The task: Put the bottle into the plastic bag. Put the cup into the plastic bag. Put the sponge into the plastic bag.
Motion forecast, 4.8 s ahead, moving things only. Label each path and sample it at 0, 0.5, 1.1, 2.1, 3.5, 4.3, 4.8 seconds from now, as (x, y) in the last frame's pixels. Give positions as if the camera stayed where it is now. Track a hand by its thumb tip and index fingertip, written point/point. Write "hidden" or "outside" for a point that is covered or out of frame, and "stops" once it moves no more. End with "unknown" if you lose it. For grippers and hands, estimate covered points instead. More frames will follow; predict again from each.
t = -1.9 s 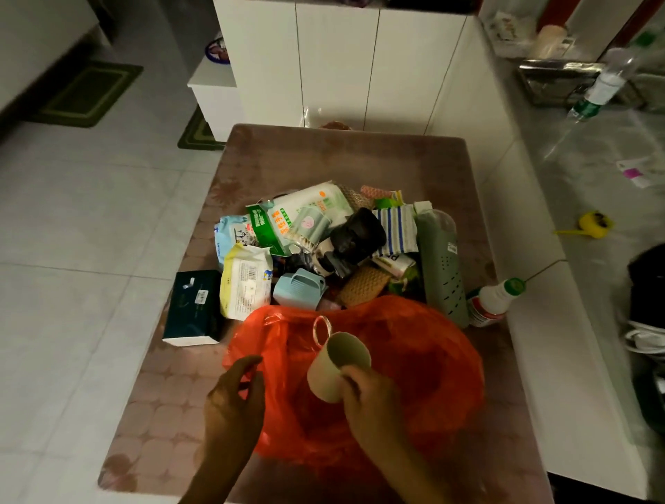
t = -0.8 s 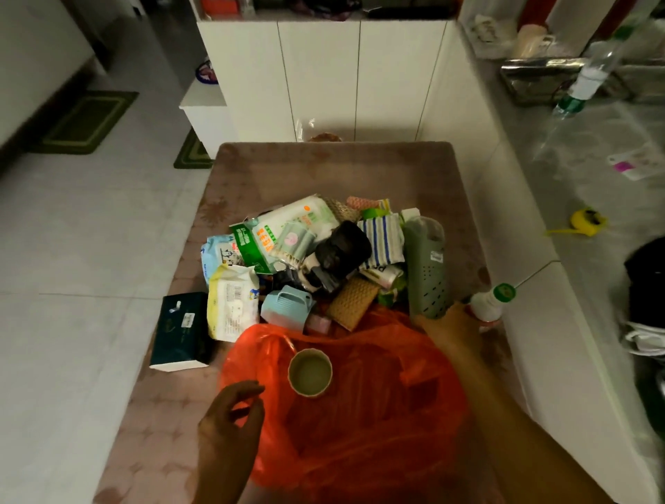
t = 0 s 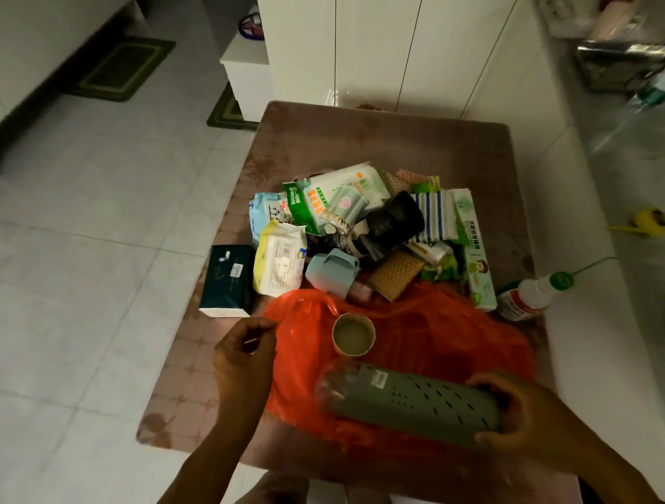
red plastic bag: (400, 358) (400, 358) (398, 379) (384, 384) (397, 372) (382, 379) (402, 373)
gray-green perforated bottle: (414, 403) (366, 379) (385, 367) stops
light blue mug: (332, 272) (332, 272) (332, 272) (352, 254) (404, 326) stops
small jar with yellow lid: (359, 292) (359, 292) (359, 292) (359, 292) (359, 292) (349, 256) hidden
left hand: (273, 331)/(277, 323) (281, 356)/(285, 348) (279, 353)/(286, 342) (297, 371)/(303, 331) (307, 336)/(304, 309) (292, 349)/(303, 316) (290, 338)/(290, 298)
right hand: (475, 447)/(462, 381) (394, 392)/(382, 357) (466, 369)/(495, 342) (378, 247)/(371, 254) (412, 346)/(417, 327) (345, 264)/(352, 264) (309, 331)/(321, 340)

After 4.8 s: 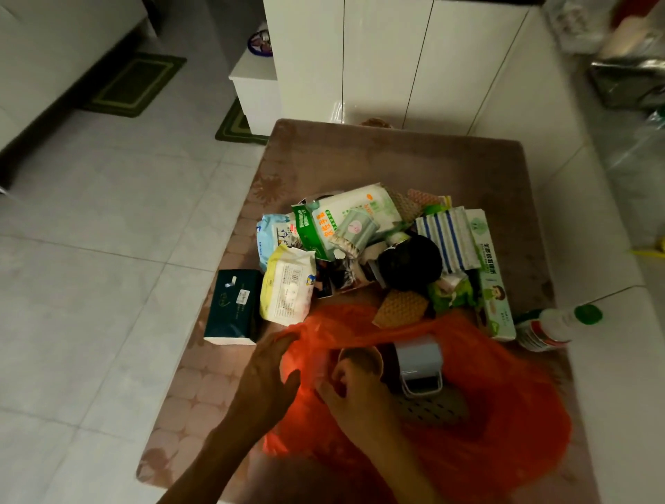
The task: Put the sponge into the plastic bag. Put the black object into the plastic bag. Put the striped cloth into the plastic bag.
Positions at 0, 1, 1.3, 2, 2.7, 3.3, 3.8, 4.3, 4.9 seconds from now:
red plastic bag: (421, 416) (417, 414) (413, 423) (444, 404) (409, 397) (424, 405) (411, 399) (436, 402) (439, 408)
tan sponge: (401, 310) (394, 309) (451, 346) (400, 325) (400, 325) (400, 325) (400, 325) (400, 325) hidden
black object with cartoon print: (409, 262) (409, 262) (409, 262) (409, 262) (432, 264) (356, 315) (370, 318) stops
blue and white striped cloth: (449, 239) (449, 239) (449, 239) (449, 239) (449, 239) (449, 239) (441, 278) (503, 262) (402, 339)
left hand: (301, 372)/(301, 329) (312, 395)/(308, 344) (348, 366)/(356, 335) (340, 341)/(351, 298) (340, 343)/(346, 291) (337, 311)/(359, 269) (343, 337)/(372, 304) (351, 345)/(378, 302) (377, 341)/(392, 296)
right hand: (322, 368)/(335, 377) (402, 299)/(408, 291) (461, 350)/(462, 328) (373, 363)/(362, 347) (426, 285)/(452, 246) (359, 336)/(370, 294) (460, 294)/(453, 286) (528, 302)/(521, 276) (430, 358)/(428, 327)

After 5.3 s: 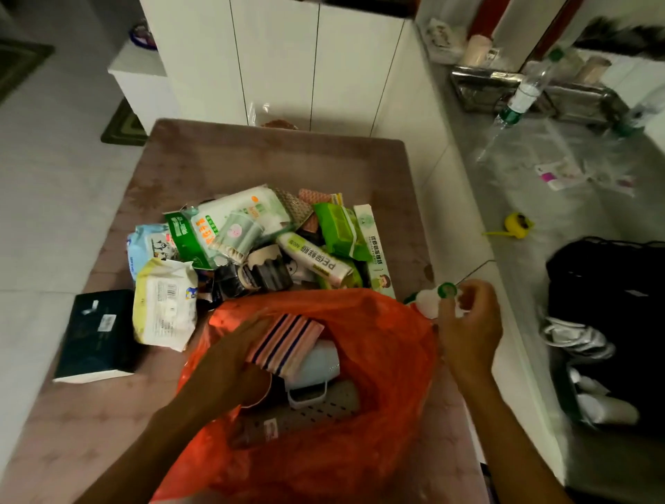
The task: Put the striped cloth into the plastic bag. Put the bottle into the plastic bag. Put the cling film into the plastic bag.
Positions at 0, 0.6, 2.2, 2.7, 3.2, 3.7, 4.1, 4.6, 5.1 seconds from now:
red plastic bag: (317, 405) (316, 391) (280, 374) (268, 391) (252, 413) (245, 418) (280, 404) (300, 381) (301, 389)
white bottle with green cap: (431, 301) (502, 317) (347, 359) stops
cling film roll: (315, 259) (315, 259) (314, 258) (295, 287) (256, 347) (274, 329) (284, 328) stops
left hand: (264, 364)/(274, 313) (255, 363)/(265, 317) (183, 356)/(218, 332) unknown
right hand: (447, 297)/(455, 287) (514, 322)/(533, 310) (322, 281)/(335, 265) unknown

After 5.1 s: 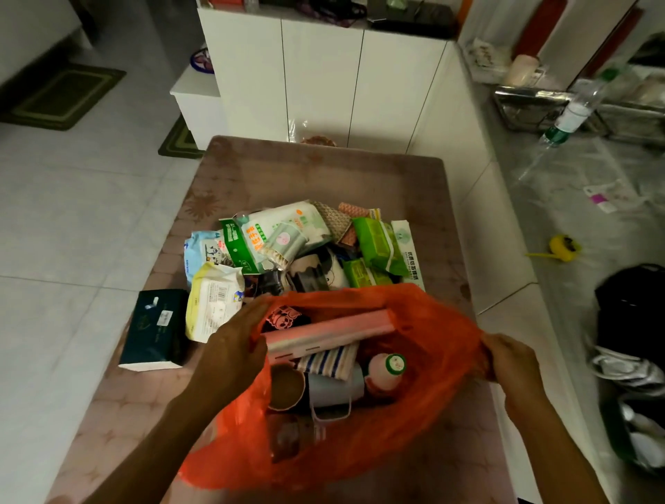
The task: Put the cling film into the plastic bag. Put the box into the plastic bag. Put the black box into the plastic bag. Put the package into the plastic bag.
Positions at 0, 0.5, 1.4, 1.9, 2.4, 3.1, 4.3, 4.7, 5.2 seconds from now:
red plastic bag: (338, 395) (342, 395) (332, 378) (332, 384) (331, 394) (307, 386) (333, 385) (322, 374) (304, 367)
long white and green foil box: (408, 258) (408, 258) (460, 242) (350, 337) (341, 341) (304, 352) stops
dark green-black tissue pack: (155, 328) (155, 328) (155, 328) (155, 328) (155, 328) (153, 318) (323, 323) (315, 314) (328, 316)
left hand: (260, 341)/(274, 299) (276, 354)/(291, 318) (252, 357)/(244, 288) (227, 336)/(251, 273) (236, 376)/(254, 316) (167, 339)/(121, 324) (239, 329)/(263, 277) (249, 338)/(270, 271) (222, 315)/(198, 306)
right hand: (482, 339)/(482, 355) (412, 299)/(420, 296) (425, 259)/(432, 238) (352, 356)/(342, 327) (332, 358)/(322, 327) (333, 392)/(324, 372) (317, 342)/(313, 291) (314, 324)/(319, 288) (332, 320)/(333, 309)

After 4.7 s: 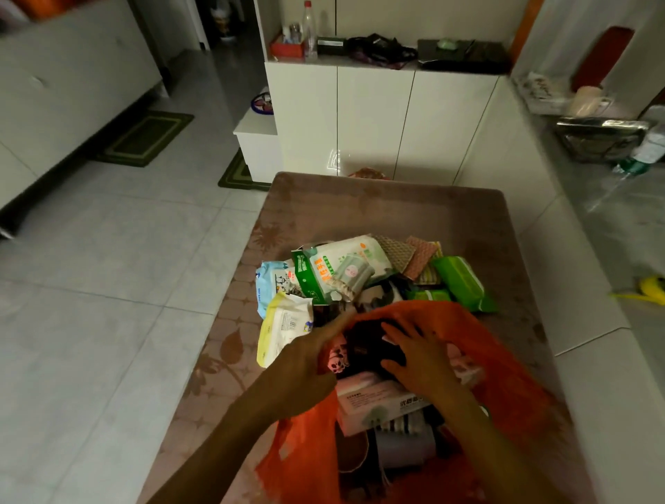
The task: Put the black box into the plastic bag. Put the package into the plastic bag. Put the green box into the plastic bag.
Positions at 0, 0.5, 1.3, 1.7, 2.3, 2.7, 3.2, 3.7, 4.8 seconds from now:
red plastic bag: (400, 416) (379, 406) (401, 442) (405, 419) (396, 403) (387, 406) (408, 417) (396, 413) (386, 399)
dark green-black tissue pack: (376, 348) (389, 346) stops
yellow and white wipes package: (284, 327) (280, 332) (409, 371) (348, 382) (306, 361) stops
pale green cotton swab pack: (351, 276) (351, 276) (351, 276) (351, 276) (345, 271) (349, 264) (336, 446) (325, 438) (330, 443)
green wipes package: (430, 296) (430, 296) (430, 296) (430, 296) (430, 296) (430, 296) (430, 296) (430, 296) (419, 274)
left hand: (333, 374)/(355, 308) (290, 345)/(266, 334) (347, 384)/(339, 349) (318, 356)/(311, 337) (292, 363)/(310, 314) (275, 364)/(296, 328) (296, 414)/(288, 357) (311, 399)/(313, 348) (335, 344)/(337, 312)
right hand: (382, 360)/(385, 323) (406, 359)/(405, 347) (402, 371)/(404, 351) (352, 384)/(355, 368) (335, 289)/(353, 247) (337, 284)/(360, 253) (325, 483)/(323, 413) (315, 461)/(322, 413) (413, 292)/(429, 280)

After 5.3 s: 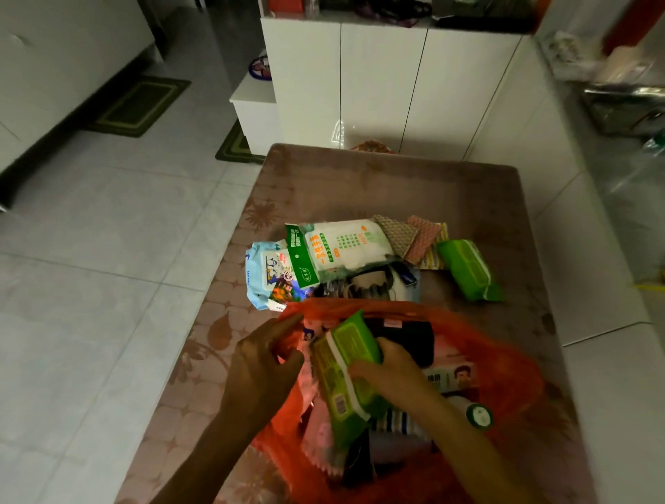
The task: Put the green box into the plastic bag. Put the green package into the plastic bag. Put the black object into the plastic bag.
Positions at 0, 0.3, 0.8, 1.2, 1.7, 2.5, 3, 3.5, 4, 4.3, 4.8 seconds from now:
red plastic bag: (390, 410) (395, 407) (399, 407) (419, 414) (383, 426) (390, 421) (397, 390) (404, 376) (397, 395) (378, 414) (387, 404)
green wipes package: (348, 377) (323, 362) (324, 355) stops
green wipes package: (470, 269) (470, 269) (470, 269) (470, 269) (470, 269) (470, 269) (470, 269) (468, 266) (481, 259) (388, 400) (393, 393)
left hand: (299, 348)/(308, 310) (312, 364)/(324, 341) (328, 342)/(343, 327) (311, 288)/(321, 275) (282, 307)/(298, 298) (334, 326)/(329, 284) (396, 365)/(410, 323) (396, 378)/(409, 319) (344, 314)/(355, 317) (246, 294)/(269, 331) (295, 343)/(300, 347)
right hand: (351, 360)/(358, 344) (326, 356)/(346, 334) (481, 359)/(491, 337) (575, 314)/(566, 307) (461, 365)/(468, 299) (513, 323)/(510, 339) (507, 281)/(510, 266) (458, 287)/(486, 268) (464, 300)/(479, 255) (414, 421)/(393, 373) (368, 277)/(363, 269)

